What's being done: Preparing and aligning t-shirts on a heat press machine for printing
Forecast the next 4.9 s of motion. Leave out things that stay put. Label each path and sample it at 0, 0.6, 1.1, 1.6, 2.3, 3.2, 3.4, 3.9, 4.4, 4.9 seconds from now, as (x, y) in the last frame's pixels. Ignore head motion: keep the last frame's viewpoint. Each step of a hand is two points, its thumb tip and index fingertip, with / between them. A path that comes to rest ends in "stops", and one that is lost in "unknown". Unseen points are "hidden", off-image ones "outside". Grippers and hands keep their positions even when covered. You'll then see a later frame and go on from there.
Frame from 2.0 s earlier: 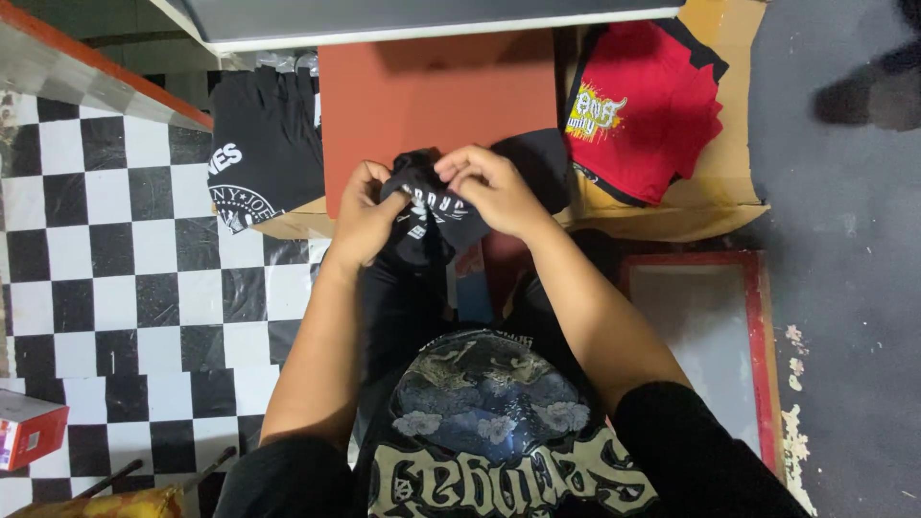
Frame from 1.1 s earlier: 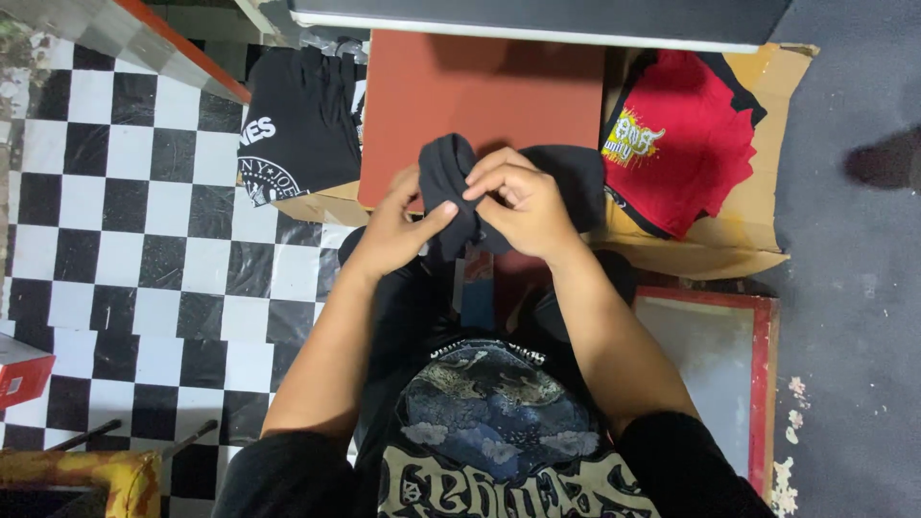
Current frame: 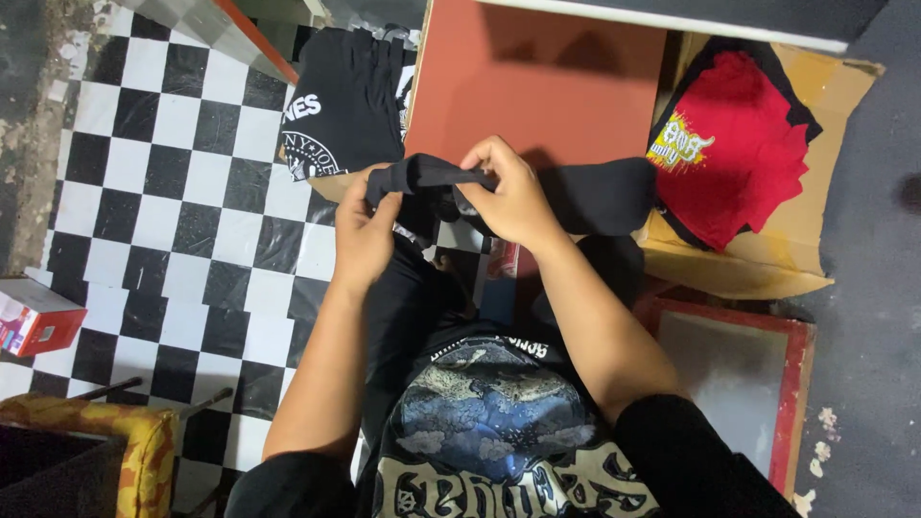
black t-shirt with skull and wreath print: (460, 190) (463, 202) (489, 187) (426, 185) (418, 167) (452, 207) (447, 217) (454, 211) (453, 178) (389, 199)
left hand: (400, 194)/(396, 171) (389, 176)/(395, 182) (447, 189)/(448, 166) (324, 152)/(310, 128) (300, 110)/(299, 111) (424, 179)/(442, 168) (434, 175)/(427, 180) (451, 191)/(458, 176) (454, 218)/(459, 208) (325, 177)/(317, 154)
right hand: (457, 187)/(459, 167) (495, 189)/(498, 178) (520, 128)/(530, 97) (502, 183)/(513, 156) (526, 171)/(534, 154) (438, 198)/(441, 160) (434, 210)/(427, 171) (447, 213)/(442, 167) (443, 134)/(432, 99) (427, 241)/(428, 196)

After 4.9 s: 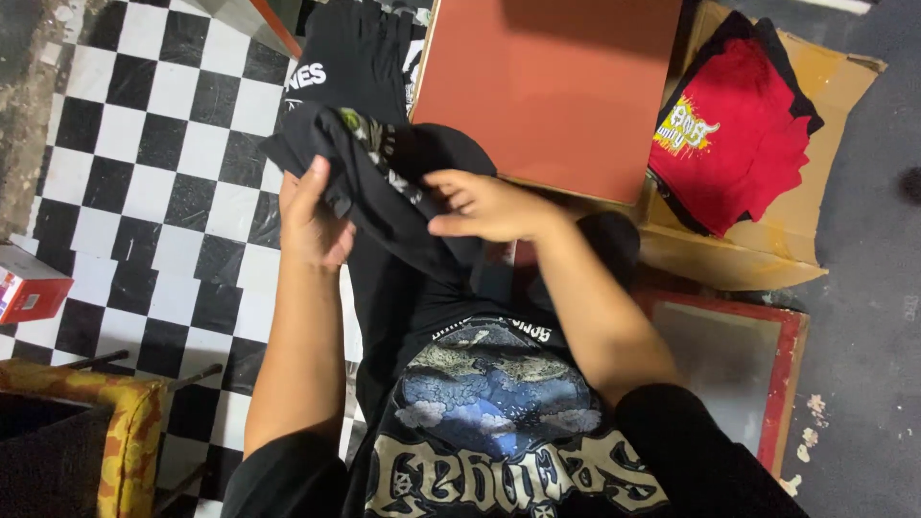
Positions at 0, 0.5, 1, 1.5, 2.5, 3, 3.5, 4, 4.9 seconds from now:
black t-shirt with skull and wreath print: (389, 187) (383, 179) (383, 192) (369, 182) (379, 175) (378, 180) (392, 164) (413, 170) (441, 161)
left hand: (323, 163)/(315, 139) (405, 216)/(351, 172) (387, 193)/(361, 169) (391, 208)/(355, 167) (368, 198)/(368, 156) (339, 190)/(332, 198) (364, 183)/(351, 187) (348, 185)/(341, 171) (366, 161)/(332, 110)
right hand: (428, 231)/(428, 185) (400, 217)/(401, 201) (398, 202)/(386, 179) (396, 189)/(388, 176) (422, 173)/(416, 167) (428, 179)/(435, 123) (448, 155)/(458, 112) (466, 151)/(479, 115) (509, 129)/(527, 94)

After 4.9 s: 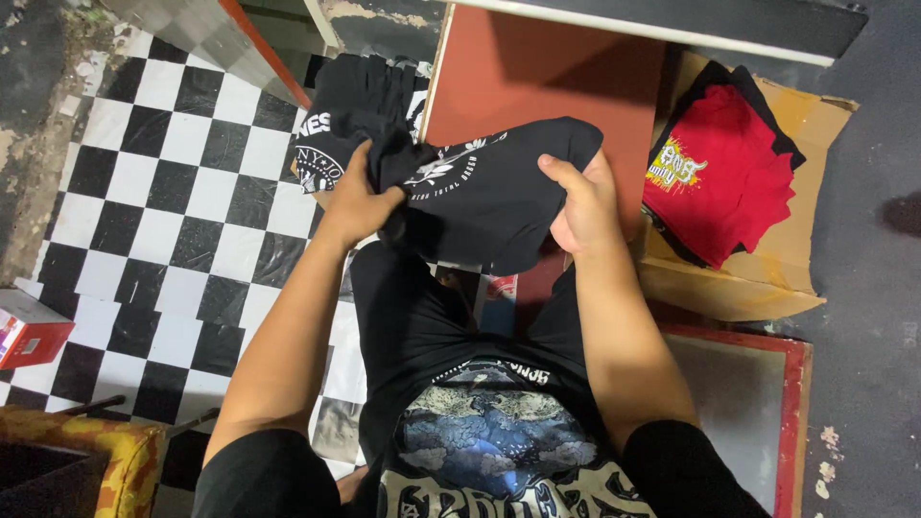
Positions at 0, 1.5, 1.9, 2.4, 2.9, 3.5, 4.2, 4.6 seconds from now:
black t-shirt with skull and wreath print: (475, 190) (468, 192) (439, 194) (399, 189) (380, 192) (406, 215) (417, 227) (446, 225)
left hand: (403, 190)/(371, 143) (284, 138)/(289, 124) (255, 132)/(249, 118) (205, 158)/(194, 133) (176, 170)/(162, 161) (321, 156)/(312, 163) (386, 211)/(395, 215) (410, 233)/(403, 180)
right hand: (543, 161)/(560, 130) (654, 193)/(670, 167) (620, 200)/(628, 163) (567, 184)/(576, 162) (572, 146)/(575, 143) (465, 140)/(481, 139) (399, 214)/(387, 196) (486, 185)/(478, 175)

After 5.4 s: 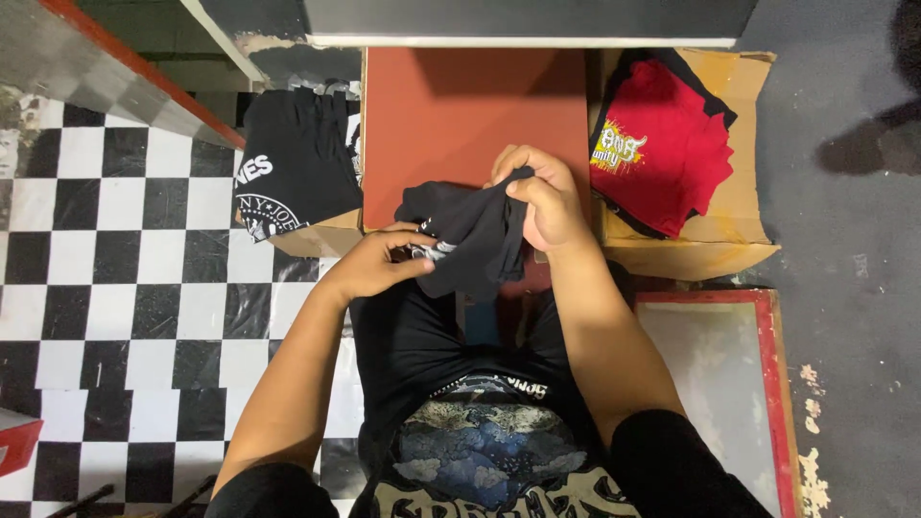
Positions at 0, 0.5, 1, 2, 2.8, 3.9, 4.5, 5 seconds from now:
black t-shirt with skull and wreath print: (463, 233) (425, 189) (410, 174) (403, 164) (388, 195) (239, 113) (283, 145) (274, 141)
left hand: (428, 273)/(433, 247) (363, 168)/(345, 159) (334, 147)/(320, 138) (325, 146)/(308, 133) (301, 193)/(284, 177) (53, 137)/(39, 129) (235, 221)/(230, 217) (343, 175)/(333, 163)
right hand: (505, 194)/(496, 184) (521, 161)/(519, 143) (535, 151)/(535, 144) (527, 136)/(532, 129) (487, 163)/(485, 153) (245, 77)/(229, 64) (319, 187)/(316, 178) (413, 165)/(412, 148)

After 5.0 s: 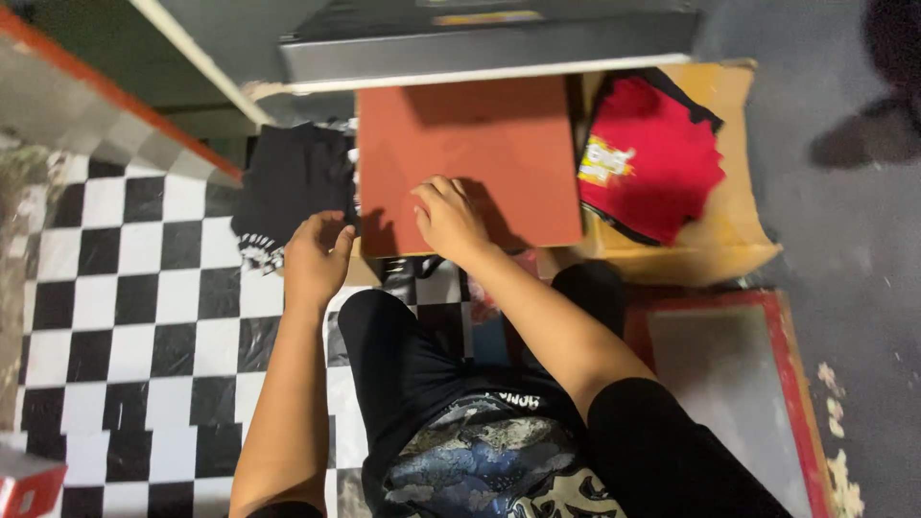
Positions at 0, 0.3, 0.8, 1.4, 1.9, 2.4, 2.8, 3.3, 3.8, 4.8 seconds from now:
red t-shirt with yellow and white print: (651, 158) (651, 158) (651, 158) (651, 158) (672, 133) (546, 272) (426, 263) (371, 276) (375, 257) (419, 250)
left hand: (351, 232)/(340, 221) (454, 206)/(446, 186) (535, 195)/(522, 173) (530, 194)/(519, 174) (534, 202)/(529, 191) (556, 208)/(559, 174) (390, 223)/(402, 212) (353, 232)/(344, 218) (325, 268)/(322, 250) (385, 182)/(379, 167)
right hand: (417, 209)/(413, 193) (515, 197)/(518, 180) (610, 185)/(616, 176) (600, 185)/(606, 180) (654, 158)/(655, 156) (550, 164)/(557, 158) (450, 212)/(447, 187) (364, 216)/(369, 209) (390, 179)/(378, 164) (398, 270)/(428, 193)

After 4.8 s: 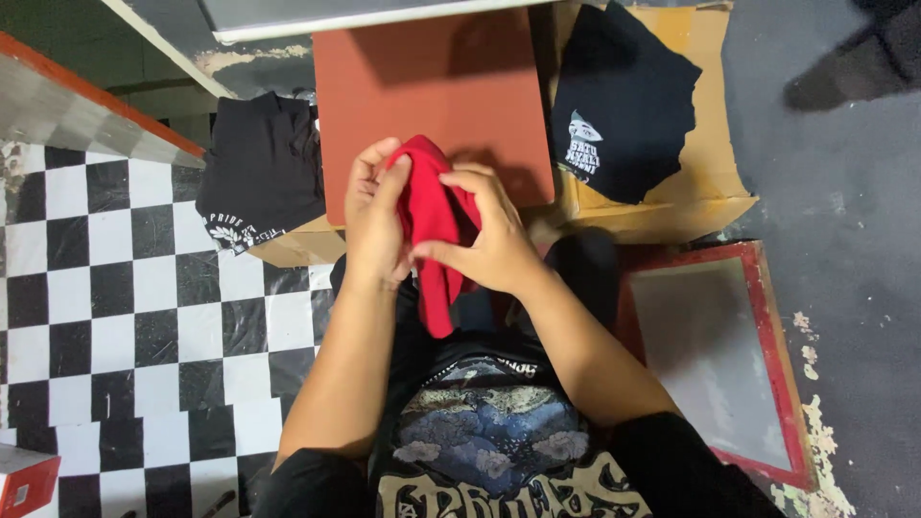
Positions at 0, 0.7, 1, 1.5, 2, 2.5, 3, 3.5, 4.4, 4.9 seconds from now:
red t-shirt with yellow and white print: (432, 227) (451, 216) (440, 222) (437, 246) (440, 231) (415, 241) (422, 232) (460, 208) (490, 177) (433, 208)
left hand: (398, 161)/(392, 146) (410, 184)/(411, 178) (401, 177)/(403, 173) (420, 204)/(419, 208) (394, 235)/(392, 232) (438, 211)/(437, 197) (406, 200)/(401, 184) (450, 217)/(443, 194) (413, 198)/(410, 184) (448, 179)/(441, 141)
right hand: (414, 247)/(442, 172) (482, 172)/(476, 178) (471, 177)/(470, 176) (430, 226)/(432, 189) (483, 166)/(479, 170) (430, 227)/(419, 171) (427, 203)/(419, 171) (474, 174)/(462, 162) (538, 125)/(557, 92) (451, 201)/(437, 98)

